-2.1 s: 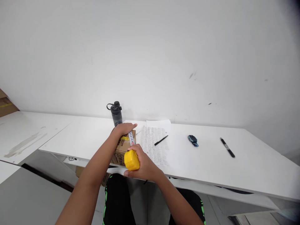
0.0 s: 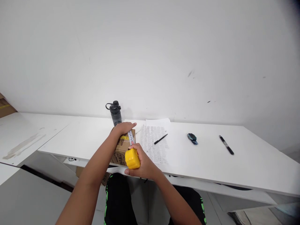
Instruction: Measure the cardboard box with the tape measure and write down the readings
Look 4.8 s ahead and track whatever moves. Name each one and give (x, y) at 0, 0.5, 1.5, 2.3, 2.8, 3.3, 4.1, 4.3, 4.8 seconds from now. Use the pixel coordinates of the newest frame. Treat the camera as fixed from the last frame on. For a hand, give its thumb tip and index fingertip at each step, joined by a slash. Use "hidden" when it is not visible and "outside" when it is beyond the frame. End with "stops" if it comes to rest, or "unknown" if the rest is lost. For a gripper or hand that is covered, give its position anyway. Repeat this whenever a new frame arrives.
small cardboard box with yellow tape: (123, 146) (122, 146) (122, 146) (121, 144) (113, 142) (117, 146) (125, 153) (125, 152) (130, 152)
yellow tape measure: (133, 159) (133, 158) (137, 156) (153, 170) (142, 170) (145, 168) (132, 145) (135, 147) (147, 152)
left hand: (137, 123)/(132, 128) (137, 123)/(132, 129) (136, 119)/(133, 126) (123, 119)/(123, 124) (113, 118)/(114, 128) unknown
right hand: (125, 175)/(129, 149) (126, 175)/(130, 148) (129, 167)/(135, 146) (150, 182)/(149, 158) (140, 180)/(137, 158) (145, 181)/(138, 157) (130, 151)/(125, 141) (134, 158)/(128, 144) (144, 159)/(141, 142)

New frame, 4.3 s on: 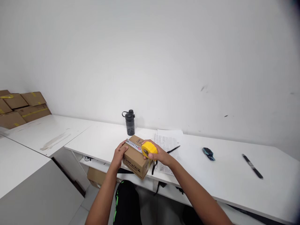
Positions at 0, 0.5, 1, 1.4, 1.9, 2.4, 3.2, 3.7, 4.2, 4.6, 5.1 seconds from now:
small cardboard box with yellow tape: (137, 157) (142, 157) (142, 157) (143, 157) (143, 156) (138, 146) (136, 138) stops
yellow tape measure: (149, 149) (159, 155) (167, 161) (164, 157) (164, 160) (174, 193) (169, 180) (163, 138) (165, 139) stops
slim black pen: (173, 149) (173, 149) (173, 149) (173, 149) (173, 149) (173, 149) (173, 149) (173, 143) (191, 153) stops
left hand: (127, 146)/(127, 141) (132, 146)/(131, 140) (132, 145)/(132, 140) (132, 146)/(132, 140) (132, 146)/(131, 141) (129, 143)/(126, 139) (173, 180)/(169, 173) (166, 140)/(164, 140) (168, 141)/(164, 137) stops
right hand: (148, 157)/(143, 145) (157, 161)/(154, 146) (165, 169)/(162, 153) (159, 162)/(160, 153) (159, 164)/(160, 157) (172, 196)/(170, 192) (180, 177)/(170, 177) (179, 146)/(176, 146) (184, 145)/(185, 148) (182, 147)/(183, 155) (182, 149)/(184, 157)

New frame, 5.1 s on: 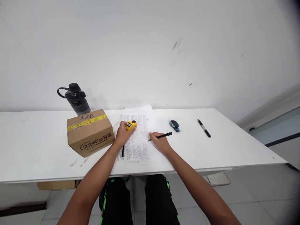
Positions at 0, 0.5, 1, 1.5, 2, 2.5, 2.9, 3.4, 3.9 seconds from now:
slim black pen: (160, 136) (161, 137) (161, 136) (162, 136) (162, 136) (161, 136) (164, 138) (148, 129) (145, 129)
right hand: (150, 134)/(152, 141) (150, 134)/(152, 141) (151, 133)/(154, 141) (152, 133)/(155, 141) (153, 132)/(156, 141) (152, 133)/(157, 141) (154, 131)/(153, 135) (153, 132)/(154, 126) (150, 133)/(148, 129)

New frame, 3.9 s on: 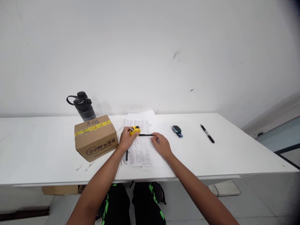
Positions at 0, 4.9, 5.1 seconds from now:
yellow tape measure: (135, 131) (150, 164) (143, 145)
left hand: (137, 133)/(132, 130) outside outside
right hand: (153, 139)/(151, 135) (144, 168)/(152, 153) (139, 150)/(148, 143)

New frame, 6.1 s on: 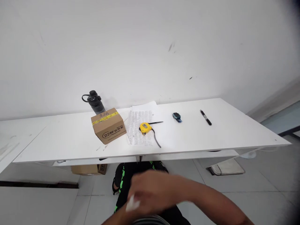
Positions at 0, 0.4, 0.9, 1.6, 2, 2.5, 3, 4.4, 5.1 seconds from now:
small cardboard box with yellow tape: (108, 126) (108, 126) (108, 126) (114, 141) (121, 142) (120, 136) (116, 140) (114, 140) (104, 151)
yellow tape measure: (145, 128) (145, 128) (140, 131) (108, 124) (101, 130) (135, 127) (102, 121) (112, 137) (91, 137)
left hand: (167, 175)/(170, 181) (139, 140)/(138, 135) (132, 147)/(131, 141) (100, 137)/(102, 133) (104, 135)/(103, 128) (103, 133)/(103, 127) (104, 137)/(91, 133) (101, 129)/(104, 125) (87, 155)/(87, 152)

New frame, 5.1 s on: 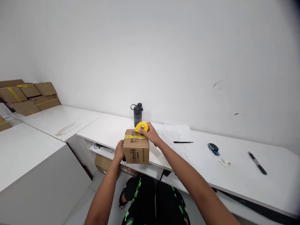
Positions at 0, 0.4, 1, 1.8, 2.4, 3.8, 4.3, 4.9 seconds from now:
small cardboard box with yellow tape: (136, 147) (143, 150) (145, 146) (146, 148) (147, 147) (146, 148) (150, 125) (155, 125)
yellow tape measure: (142, 128) (136, 131) (164, 138) (137, 128) (137, 128) (139, 132) outside (192, 159)
left hand: (127, 143)/(125, 141) (134, 139)/(132, 133) (133, 138)/(134, 132) (135, 137)/(134, 132) (137, 137)/(137, 133) (134, 137)/(135, 133) (147, 120)/(145, 116) (192, 150)/(188, 151)
right hand: (140, 129)/(143, 125) (135, 135)/(137, 128) (160, 142)/(164, 137) (137, 130)/(140, 125) (137, 131)/(140, 124) (141, 135)/(141, 129) (201, 222)/(195, 214) (206, 169)/(195, 164)

